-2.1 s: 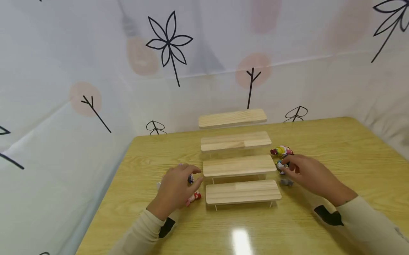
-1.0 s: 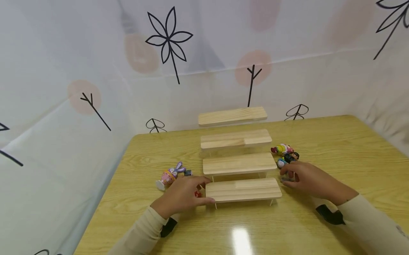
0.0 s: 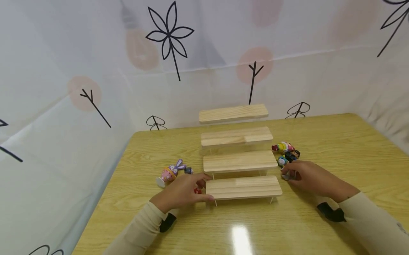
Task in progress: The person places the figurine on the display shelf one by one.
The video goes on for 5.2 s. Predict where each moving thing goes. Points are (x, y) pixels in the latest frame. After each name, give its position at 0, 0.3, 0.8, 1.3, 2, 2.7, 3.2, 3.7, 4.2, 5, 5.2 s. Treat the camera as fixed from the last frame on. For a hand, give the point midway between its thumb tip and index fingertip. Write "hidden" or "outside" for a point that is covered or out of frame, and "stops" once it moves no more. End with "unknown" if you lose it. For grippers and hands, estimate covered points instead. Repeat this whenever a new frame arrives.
small gray Totoro figurine: (287, 176) (287, 176) (287, 176) (284, 174) (285, 164) (271, 150) (249, 135) (232, 135) (217, 135) stops
right hand: (290, 181) (291, 180) (291, 179) (288, 176) (290, 164) (274, 150) (252, 134) (235, 134) (220, 134) stops

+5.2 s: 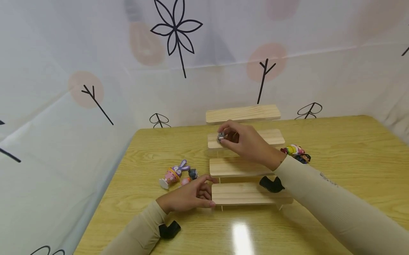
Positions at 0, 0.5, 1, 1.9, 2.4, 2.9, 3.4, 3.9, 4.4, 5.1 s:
right hand: (225, 138) (224, 137) (239, 132) (297, 137) (302, 138) (299, 151) (295, 163) (294, 164) (293, 166) (293, 168)

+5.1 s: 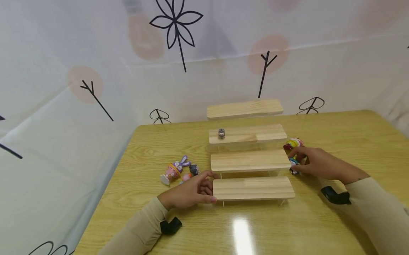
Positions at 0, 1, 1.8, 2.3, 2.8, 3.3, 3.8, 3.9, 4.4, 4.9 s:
Doraemon figurine with teal horned hat: (294, 165) (293, 160) (292, 148) (294, 143) (295, 139) (295, 138) (291, 140) (291, 140) (278, 138) (260, 132)
right hand: (295, 164) (296, 159) (295, 149) (298, 142) (300, 138) (301, 137) (298, 139) (297, 139) (284, 138) (264, 132)

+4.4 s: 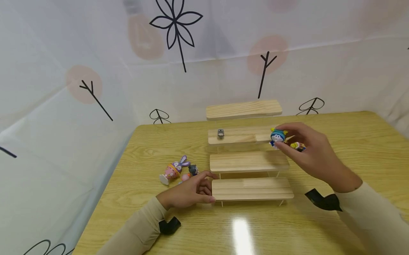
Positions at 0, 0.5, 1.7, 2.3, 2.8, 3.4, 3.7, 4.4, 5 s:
Doraemon figurine with teal horned hat: (277, 138) (259, 133) (237, 131) stops
right hand: (283, 138) (264, 132) (240, 130) (242, 128) (265, 130) (297, 130) (302, 127) (307, 131) (312, 136)

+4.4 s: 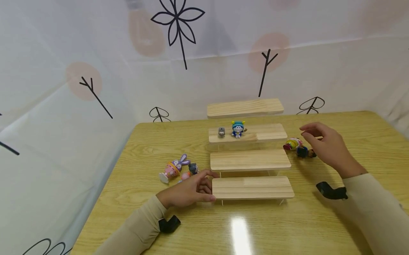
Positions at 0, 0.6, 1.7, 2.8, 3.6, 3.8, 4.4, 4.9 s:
toy man with blue shirt and black cap: (304, 152) (304, 152) (303, 152) (303, 152) (303, 140) (301, 137) (298, 135) (300, 130)
right hand: (309, 130) (314, 136) (314, 151) (313, 152) (316, 136) (315, 135) (309, 129) (311, 123)

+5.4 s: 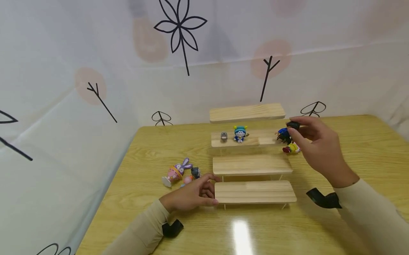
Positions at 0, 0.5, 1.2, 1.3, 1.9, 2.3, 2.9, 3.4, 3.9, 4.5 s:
toy man with blue shirt and black cap: (286, 134) (267, 133) (262, 132) stops
right hand: (296, 126) (273, 126) (267, 125) (266, 126) (271, 122) (293, 124) (304, 134) (306, 139) (304, 140) (298, 145)

